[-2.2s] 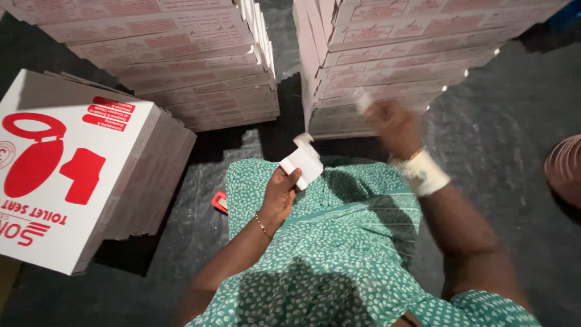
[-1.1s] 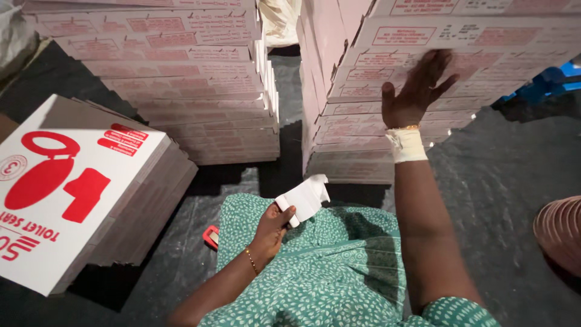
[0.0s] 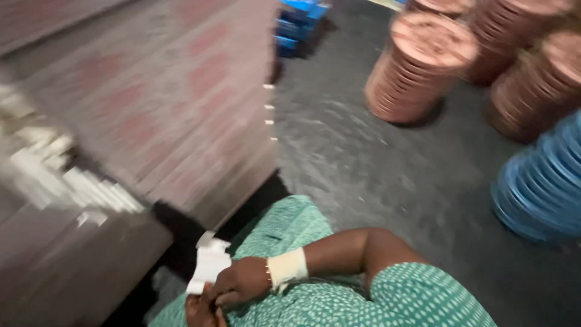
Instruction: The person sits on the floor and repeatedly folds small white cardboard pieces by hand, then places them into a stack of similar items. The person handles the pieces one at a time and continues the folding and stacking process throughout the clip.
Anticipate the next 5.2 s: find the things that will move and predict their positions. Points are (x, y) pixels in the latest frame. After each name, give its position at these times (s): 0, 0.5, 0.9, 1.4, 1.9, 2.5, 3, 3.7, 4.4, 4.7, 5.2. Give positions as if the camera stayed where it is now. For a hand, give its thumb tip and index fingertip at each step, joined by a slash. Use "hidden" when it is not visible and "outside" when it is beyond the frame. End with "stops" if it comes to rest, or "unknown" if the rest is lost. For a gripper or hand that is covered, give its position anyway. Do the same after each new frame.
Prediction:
white label backing strip: (209, 265) (212, 270) (201, 306) (200, 326) (207, 320) (211, 319) (201, 288) (206, 280) (205, 303) (204, 325) (214, 316)
small white sticker: hidden hidden (203, 257) (165, 140) hidden hidden hidden hidden hidden hidden hidden
left hand: (209, 282)/(205, 273) (205, 300)/(205, 292) (202, 320)/(197, 310) outside/(201, 325) outside/(205, 323) (210, 323)/(208, 313) (210, 318)/(207, 308) (205, 303)/(206, 302) outside/(202, 314) outside/(202, 324) outside/(210, 320)
right hand: (223, 305)/(213, 300) (208, 302)/(203, 291) (217, 254)/(217, 252) (172, 145)/(164, 142) (158, 201)/(153, 158) (146, 198)/(153, 145) outside/(201, 325) (205, 300)/(203, 295) (214, 234)/(210, 232) (190, 149)/(189, 150) (172, 186)/(177, 143)

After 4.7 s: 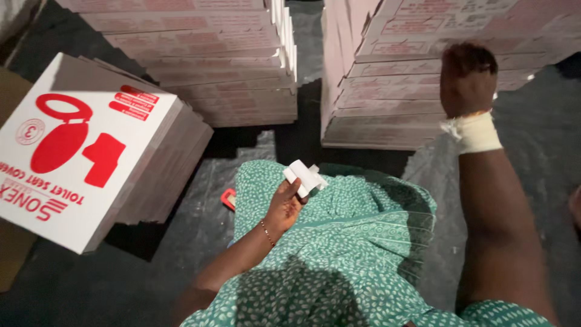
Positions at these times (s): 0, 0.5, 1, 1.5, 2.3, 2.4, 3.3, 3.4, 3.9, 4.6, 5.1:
white label backing strip: (304, 178) (312, 181) (311, 177) (316, 187) (322, 187) (331, 190) (328, 181) (333, 179) (347, 165) (327, 173) (316, 172)
left hand: (297, 179)/(302, 176) (302, 182)/(306, 179) (303, 180)/(309, 180) (301, 184)/(304, 183) (307, 184)/(307, 184) (317, 186)/(314, 186) (306, 183)/(303, 180) (311, 181)/(307, 180) (313, 181)/(315, 177) (307, 180)/(309, 179) (298, 183)/(298, 184)
right hand: (451, 57)/(450, 57) (396, 72)/(440, 43) (405, 70)/(451, 44) (378, 109)/(406, 76) (439, 176)/(466, 145) (355, 214)/(352, 204) (317, 203)/(311, 191) (318, 198)/(316, 190) (320, 181)/(322, 171) (402, 131)/(407, 129) (424, 79)/(425, 72)

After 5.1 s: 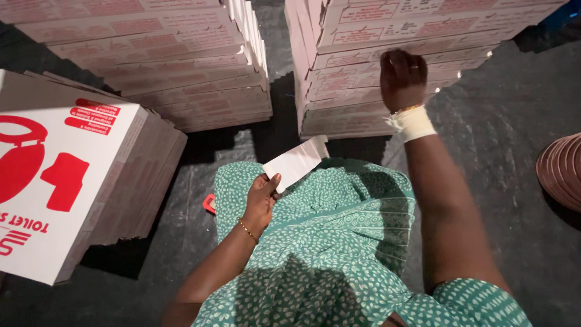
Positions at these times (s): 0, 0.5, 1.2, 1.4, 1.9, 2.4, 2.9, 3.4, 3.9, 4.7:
white label backing strip: (294, 163) (291, 172) (296, 169) (296, 168) (301, 165) (292, 158) (297, 162) (289, 167) (291, 179) (292, 185)
left hand: (277, 176)/(277, 177) (283, 178)/(282, 178) (289, 179)/(287, 181) (288, 178)/(286, 180) (287, 174)/(292, 170) (291, 172)/(291, 169) (298, 175)/(297, 171) (300, 183)/(299, 171) (293, 185)/(291, 177) (294, 188)/(292, 182)
right hand: (386, 62)/(386, 55) (353, 83)/(380, 58) (334, 73)/(378, 46) (303, 117)/(318, 77) (301, 181)/(300, 172) (298, 180)/(299, 168) (302, 178)/(302, 170) (307, 181)/(306, 172) (351, 128)/(355, 123) (346, 97)/(350, 89)

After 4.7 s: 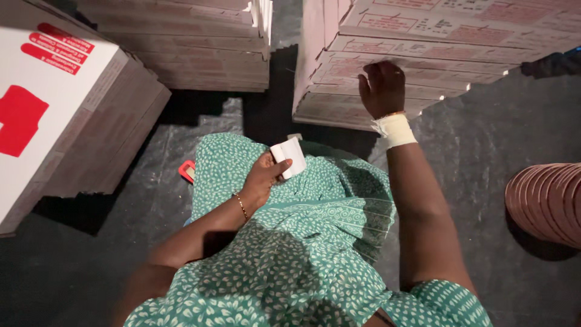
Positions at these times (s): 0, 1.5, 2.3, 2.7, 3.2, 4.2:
white label backing strip: (289, 157) (313, 143) (309, 150) (315, 150) (317, 147) (314, 154)
right hand: (362, 76)/(368, 69) (306, 156)/(306, 154) (382, 96)/(400, 86) (375, 87)/(391, 76) (373, 84)/(404, 74) (326, 87)/(349, 72)

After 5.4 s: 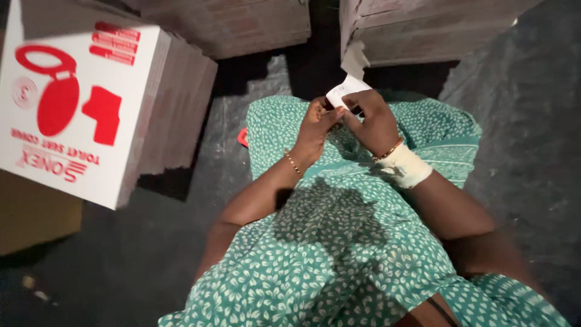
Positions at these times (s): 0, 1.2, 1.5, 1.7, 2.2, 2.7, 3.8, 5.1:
white label backing strip: (348, 88) (412, 78) (417, 82) (402, 73) (392, 75) (396, 73) (397, 69) (385, 68)
left hand: (337, 110)/(335, 101) (416, 91)/(418, 80) (402, 85)/(403, 77) (384, 71)/(388, 71) (393, 75)/(391, 76) (397, 76)/(399, 75) (402, 88)/(397, 70) (380, 76)/(379, 68)
right hand: (344, 112)/(348, 99) (422, 97)/(425, 93) (439, 92)/(440, 91) (460, 81)/(462, 66) (431, 38)/(453, 20) (430, 31)/(464, 17) (394, 81)/(398, 75) (442, 46)/(451, 36)

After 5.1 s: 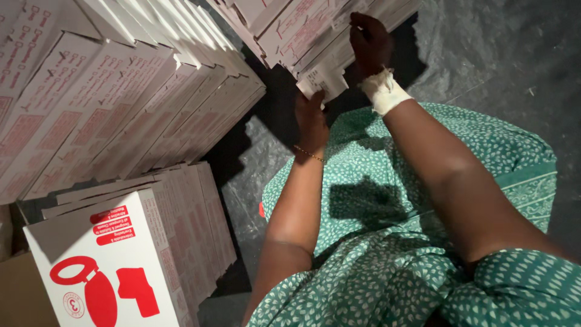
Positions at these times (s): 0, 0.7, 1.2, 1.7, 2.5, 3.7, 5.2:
white label backing strip: (321, 82) (318, 82) (323, 82) (302, 75) (328, 83) (325, 83) (324, 86)
left hand: (322, 93)/(317, 85) (323, 91)/(322, 84) (321, 93)/(318, 87) (309, 89)/(306, 87) (331, 92)/(329, 95) (321, 89)/(320, 86) (325, 92)/(327, 85)
right hand: (355, 28)/(356, 15) (327, 45)/(338, 16) (353, 14)/outside (312, 103)/(307, 80) (346, 93)/(344, 84) (341, 36)/(350, 11) (340, 86)/(341, 81)

